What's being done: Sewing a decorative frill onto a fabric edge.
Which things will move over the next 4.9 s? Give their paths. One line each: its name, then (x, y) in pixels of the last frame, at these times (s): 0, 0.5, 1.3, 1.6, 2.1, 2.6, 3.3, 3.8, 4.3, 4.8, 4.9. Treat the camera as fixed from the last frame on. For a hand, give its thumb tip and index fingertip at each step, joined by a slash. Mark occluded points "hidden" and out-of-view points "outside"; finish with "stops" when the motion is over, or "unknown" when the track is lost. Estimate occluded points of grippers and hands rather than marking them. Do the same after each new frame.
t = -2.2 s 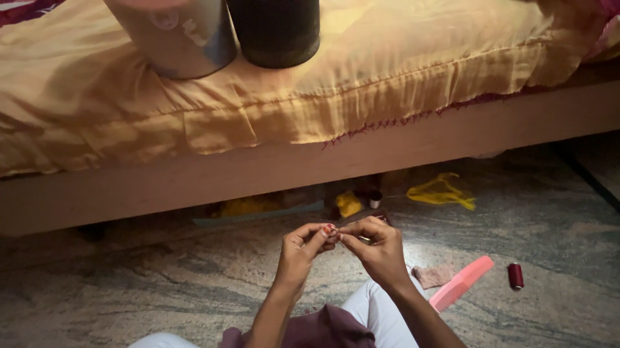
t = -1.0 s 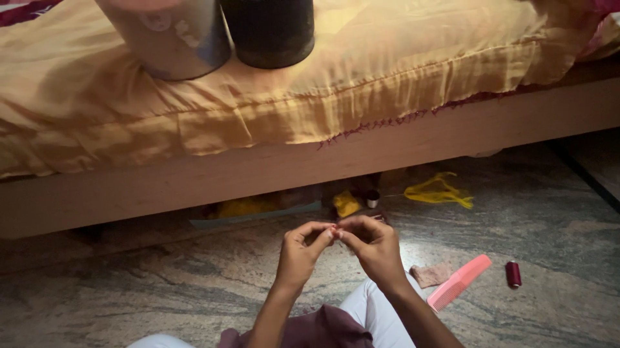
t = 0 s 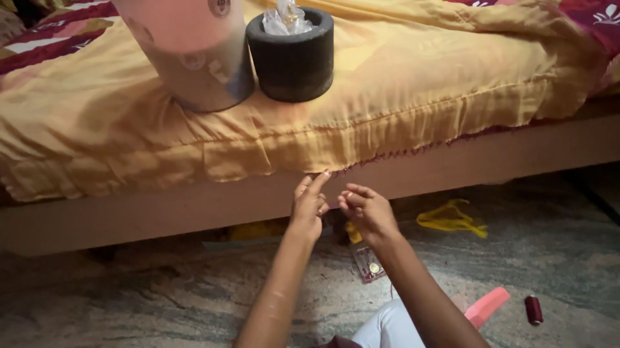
sewing needle with maroon thread: (340, 197) (337, 186) (337, 183) (337, 183) (334, 180) (332, 174) (371, 236) (430, 298) (414, 265) (346, 197) (344, 196)
left hand: (326, 174)/(321, 178) (328, 177)/(324, 186) (329, 173)/(329, 181) (328, 174)/(328, 181) (327, 175)/(329, 178) (327, 174)/(331, 174) (330, 204)/(334, 204) (328, 179)/(330, 177) (327, 186)/(330, 182) (342, 210)/(340, 203) (340, 210)/(338, 203)
right hand: (350, 193)/(350, 187) (340, 184)/(341, 183) (340, 184)/(341, 181) (339, 186)/(339, 183) (340, 183)/(339, 178) (338, 176)/(345, 164) (376, 234)/(374, 235) (443, 300)/(440, 301) (419, 262)/(419, 262) (360, 185)/(356, 182) (354, 187)/(351, 184)

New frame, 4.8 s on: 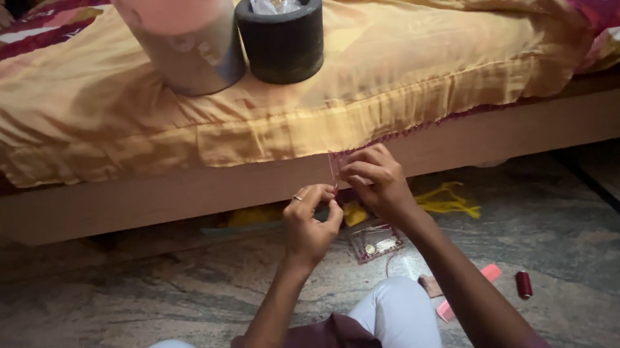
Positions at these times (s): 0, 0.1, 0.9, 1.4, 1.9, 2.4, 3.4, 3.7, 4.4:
sewing needle with maroon thread: (336, 187) (334, 185) (331, 187) (332, 209) (335, 188) (328, 173) (329, 149) (321, 149) (333, 149)
left hand: (332, 200)/(330, 193) (330, 200)/(328, 192) (325, 201)/(321, 199) (318, 200)/(319, 196) (331, 170)/(331, 170) (324, 176)/(323, 176) (324, 132)/(326, 150) (316, 128)/(324, 150) (327, 150)/(326, 149)
right hand: (350, 175)/(346, 171) (345, 176)/(341, 173) (343, 182)/(340, 176) (345, 222)/(340, 222) (366, 332)/(358, 326) (335, 170)/(331, 164) (340, 167)/(328, 153) (337, 173)/(321, 157) (337, 143)/(335, 148)

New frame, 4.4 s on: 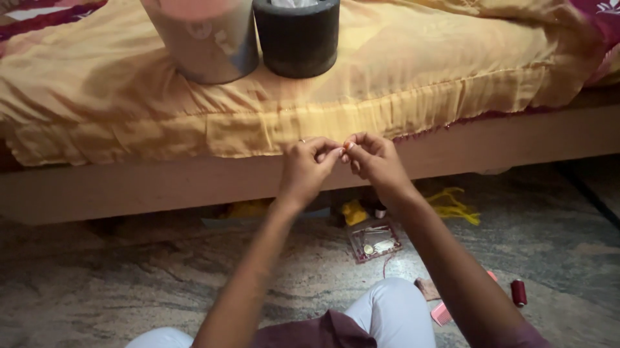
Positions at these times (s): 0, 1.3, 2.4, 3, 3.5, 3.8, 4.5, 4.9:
sewing needle with maroon thread: (345, 149) (339, 170) (348, 153) (351, 157) (345, 164) (335, 172) (341, 170) (344, 164)
left hand: (339, 150)/(338, 148) (329, 174)/(326, 176) (344, 148)/(344, 154) (342, 159)/(341, 155) (338, 166)/(334, 154) (322, 176)/(320, 178) (336, 172)/(338, 175) (342, 162)/(345, 166)
right hand: (349, 143)/(347, 148) (354, 170)/(351, 170) (348, 165)/(349, 163) (362, 160)/(362, 155) (350, 167)/(352, 162) (352, 170)/(350, 169) (356, 158)/(353, 160) (349, 167)/(346, 169)

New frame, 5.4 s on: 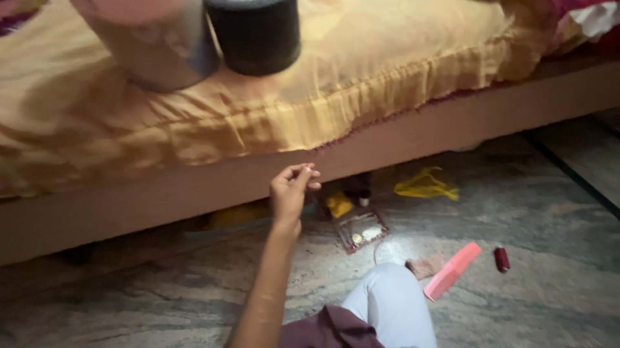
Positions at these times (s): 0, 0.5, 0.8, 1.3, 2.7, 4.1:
sewing needle with maroon thread: (311, 167) (306, 167) (310, 171) (310, 170) (317, 160) (297, 261)
large black-handled scissors: hidden hidden (406, 253) (388, 210) hidden hidden
left hand: (308, 168)/(310, 165) (300, 166)/(305, 168) (302, 169)/(308, 171) (304, 168)/(308, 171) (316, 161)/(313, 159) (295, 262)/(296, 266)

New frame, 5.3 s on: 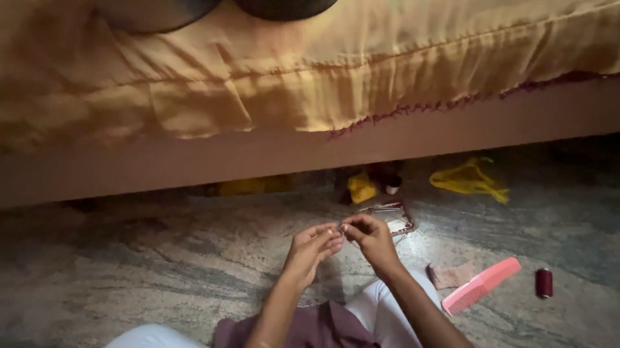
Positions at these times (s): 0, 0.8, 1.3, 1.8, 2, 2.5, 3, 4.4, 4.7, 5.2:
sewing needle with maroon thread: (341, 228) (345, 235) (342, 238) (340, 234) (342, 225) (355, 165) (353, 153) (345, 143) (348, 180) (423, 244)
left hand: (328, 229)/(335, 227) (327, 230)/(328, 224) (328, 232)/(327, 223) (335, 234)/(326, 204) (343, 228)/(333, 201) (334, 148)/(332, 143) (340, 141)/(330, 157) (338, 142)/(340, 143) (339, 165)/(346, 163) (345, 153)/(350, 148)
right hand: (346, 227)/(343, 224) (356, 243)/(353, 237) (347, 248)/(352, 246) (346, 238)/(346, 223) (349, 228)/(344, 220) (368, 162)/(367, 156) (355, 155)/(356, 147) (353, 143)/(358, 135) (364, 195)/(358, 191) (437, 251)/(431, 249)

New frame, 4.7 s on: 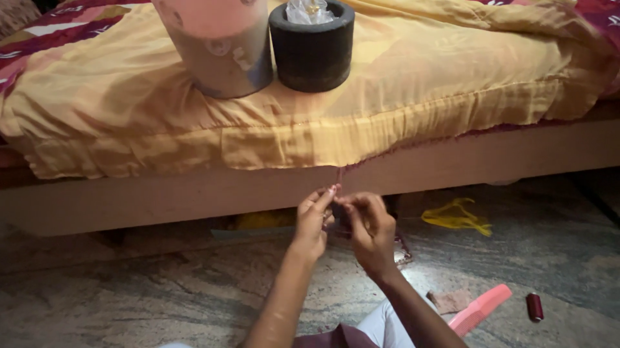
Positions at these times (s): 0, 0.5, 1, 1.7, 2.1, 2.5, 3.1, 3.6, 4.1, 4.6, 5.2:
sewing needle with maroon thread: (338, 198) (402, 257) (435, 277) (354, 196) (343, 193) (342, 210) (339, 287) (337, 184) (344, 178) (346, 163) (349, 165)
left hand: (331, 190)/(336, 189) (336, 183)/(339, 180) (334, 176)/(337, 175) (337, 200)/(334, 201) (336, 203)/(332, 202) (335, 206)/(337, 205) (334, 178)/(334, 179) (331, 185)/(333, 186) (338, 179)/(335, 184) (342, 157)/(339, 165) (343, 162)/(342, 161)
right hand: (350, 205)/(345, 202) (413, 262)/(408, 261) (451, 277)/(448, 277) (362, 189)/(366, 183) (354, 188)/(352, 183) (349, 220)/(346, 217) (345, 301)/(339, 292) (341, 182)/(338, 179) (351, 181)/(352, 176) (352, 174)/(347, 167) (358, 163)/(361, 155)

